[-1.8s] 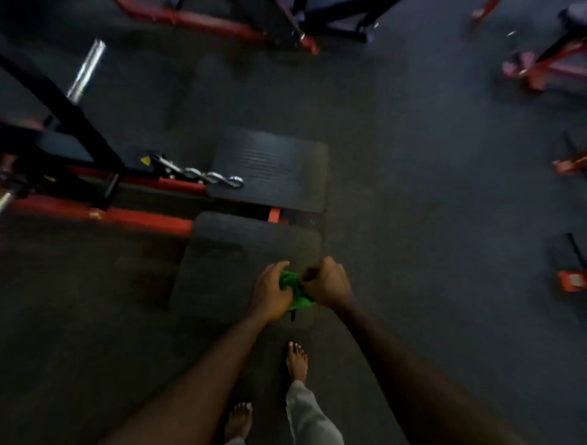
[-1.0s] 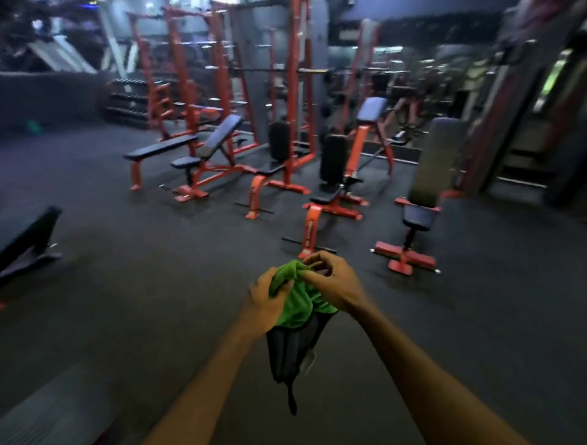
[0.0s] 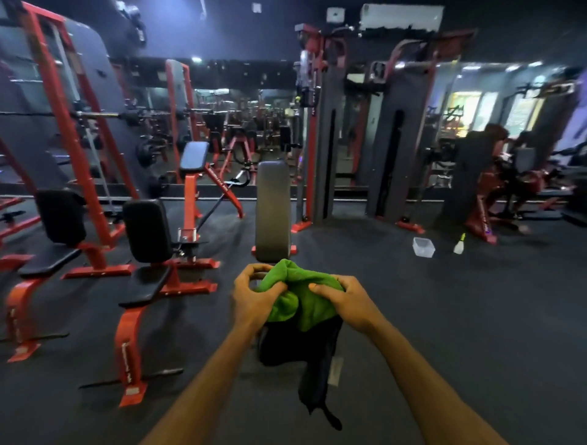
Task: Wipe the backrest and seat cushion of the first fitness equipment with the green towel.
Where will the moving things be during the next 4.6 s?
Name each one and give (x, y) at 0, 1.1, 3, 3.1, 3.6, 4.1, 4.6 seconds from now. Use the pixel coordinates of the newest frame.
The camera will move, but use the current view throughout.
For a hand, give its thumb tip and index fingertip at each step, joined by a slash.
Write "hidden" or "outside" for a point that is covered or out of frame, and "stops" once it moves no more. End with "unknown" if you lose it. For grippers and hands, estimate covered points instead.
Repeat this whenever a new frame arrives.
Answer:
green and dark gray towel: (301, 314) (338, 190) (291, 162) (289, 162) (284, 165) (282, 163) (277, 167)
left hand: (284, 284)/(274, 275) (325, 179)/(325, 181) (289, 167)/(290, 168) (285, 162)/(284, 165) (272, 165)/(269, 160) (266, 160)/(264, 164) (260, 165)/(258, 168)
right hand: (310, 285)/(310, 289) (345, 180)/(344, 181) (295, 152)/(292, 151) (294, 153)/(289, 150) (291, 161)/(286, 160) (284, 154)/(285, 160) (279, 160)/(280, 159)

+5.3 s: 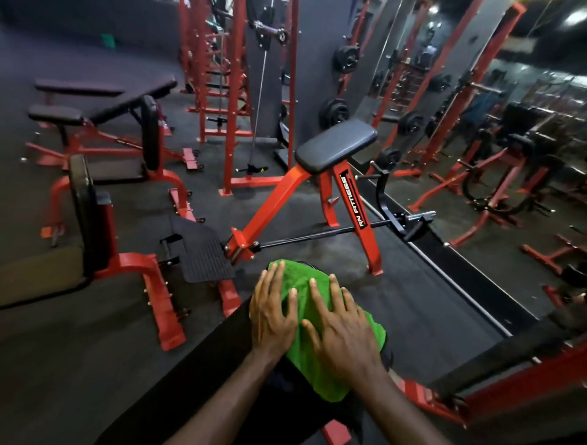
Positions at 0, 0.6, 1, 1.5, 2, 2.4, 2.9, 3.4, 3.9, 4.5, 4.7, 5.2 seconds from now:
green and dark gray towel: (310, 326) (303, 319) (304, 322) (301, 330) (293, 315) (289, 314) (287, 312) (287, 308) (291, 310) (305, 310) (310, 323) (299, 310)
left hand: (292, 290)/(280, 265) (269, 295)/(252, 279) (259, 289)/(248, 283) (252, 287)/(256, 299) (259, 295)/(242, 283) (250, 335)/(230, 315) (241, 346)/(227, 325) (240, 346)/(226, 325) (242, 332)/(231, 320) (241, 335)/(232, 321) (245, 334)/(232, 320) (244, 330)/(233, 313)
right hand: (306, 321)/(317, 285) (304, 306)/(315, 273) (302, 316)/(310, 278) (300, 328)/(303, 287) (287, 308)/(293, 272) (288, 303)/(294, 268) (279, 303)/(288, 269) (277, 312)/(278, 280) (299, 308)/(311, 267) (304, 306)/(324, 268) (315, 328)/(334, 285) (300, 303)/(319, 263)

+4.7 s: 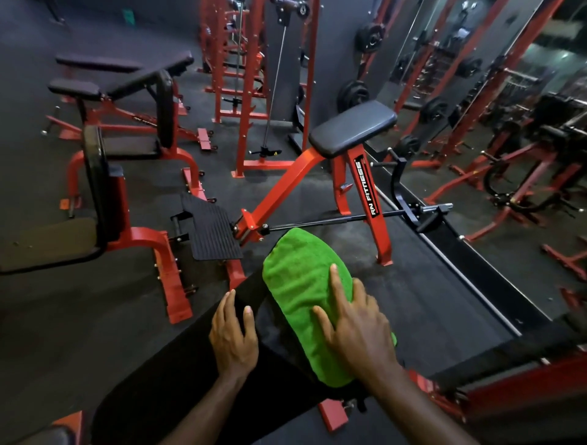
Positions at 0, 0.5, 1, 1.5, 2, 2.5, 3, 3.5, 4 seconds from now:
green and dark gray towel: (312, 301) (302, 288) (296, 280) (298, 285) (295, 304) (265, 323) (255, 308) (250, 316) (257, 342)
left hand: (246, 309)/(235, 295) (245, 305)/(236, 288) (244, 305)/(235, 289) (244, 305)/(235, 290) (236, 306)/(232, 293) (226, 334)/(213, 319) (203, 334)/(204, 326) (208, 329)/(195, 314) (206, 353)/(191, 337)
right hand: (317, 306)/(340, 265) (303, 281)/(326, 242) (293, 264)/(311, 230) (295, 276)/(310, 237) (290, 317)/(294, 275) (265, 331)/(268, 297) (256, 313)/(262, 278) (246, 321)/(255, 286) (256, 367)/(263, 323)

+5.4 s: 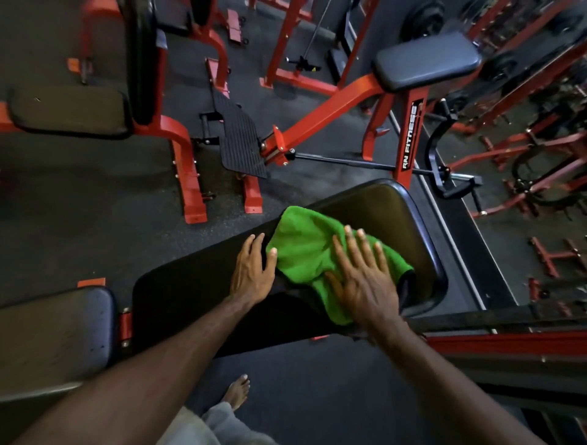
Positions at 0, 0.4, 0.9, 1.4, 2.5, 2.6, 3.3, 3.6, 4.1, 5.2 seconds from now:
green and dark gray towel: (326, 261) (304, 244) (294, 226) (306, 215) (263, 250) (272, 238) (291, 283) (297, 292) (307, 294) (253, 307)
left hand: (272, 250)/(260, 235) (256, 258)/(242, 243) (250, 264)/(230, 250) (246, 267)/(225, 251) (233, 274)/(219, 269) (233, 274)/(216, 263) (258, 268)/(232, 244) (271, 270)/(248, 243) (279, 274)/(261, 240) (227, 277)/(218, 246)
right hand: (331, 268)/(341, 236) (307, 252)/(314, 224) (293, 231)/(302, 209) (294, 217)/(310, 214) (279, 264)/(272, 244) (280, 254)/(277, 230) (305, 304)/(298, 281) (306, 326)/(302, 301) (317, 326)/(316, 296) (275, 338)/(264, 311)

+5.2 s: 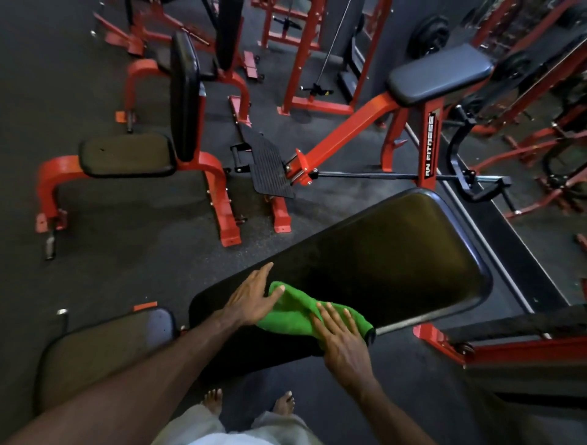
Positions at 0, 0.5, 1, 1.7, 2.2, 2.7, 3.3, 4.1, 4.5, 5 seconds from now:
green and dark gray towel: (305, 315) (385, 292) (420, 284) (459, 262) (413, 281) (371, 291) (448, 231) (398, 209) (384, 207) (352, 226)
left hand: (282, 287)/(270, 261) (344, 283)/(335, 252) (392, 281)/(379, 246) (413, 262)/(408, 232) (380, 284)/(373, 271) (339, 294)/(333, 273) (362, 263)/(337, 233) (356, 265)/(329, 240) (351, 265)/(328, 242) (303, 275)/(281, 263)
right hand: (328, 342)/(316, 318) (406, 322)/(406, 289) (413, 334)/(457, 302) (456, 284)/(484, 280) (390, 312)/(418, 304) (354, 347)/(392, 318) (454, 266)/(479, 225) (377, 229)/(380, 199) (369, 235)/(366, 207) (338, 249)/(332, 224)

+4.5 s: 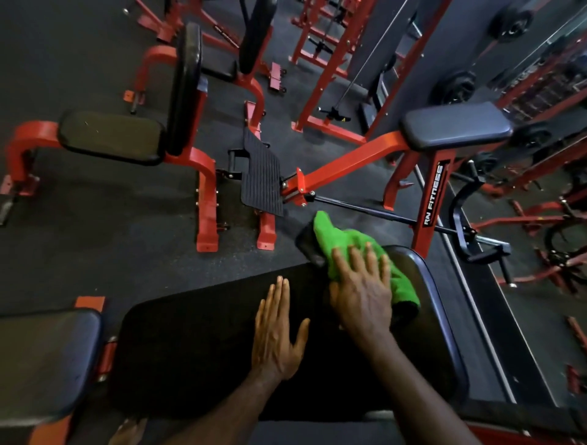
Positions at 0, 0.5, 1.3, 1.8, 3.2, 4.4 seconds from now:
green and dark gray towel: (358, 259) (318, 272) (254, 278) (286, 267) (288, 298) (298, 356)
left hand: (305, 319)/(286, 284) (249, 317)/(229, 294) (235, 320)/(217, 301) (235, 320)/(217, 300) (227, 322)/(215, 300) (229, 322)/(215, 300)
right hand: (334, 288)/(338, 253) (296, 296)/(296, 263) (256, 309)/(253, 285) (282, 287)/(296, 272) (274, 335)/(268, 298) (270, 395)/(282, 366)

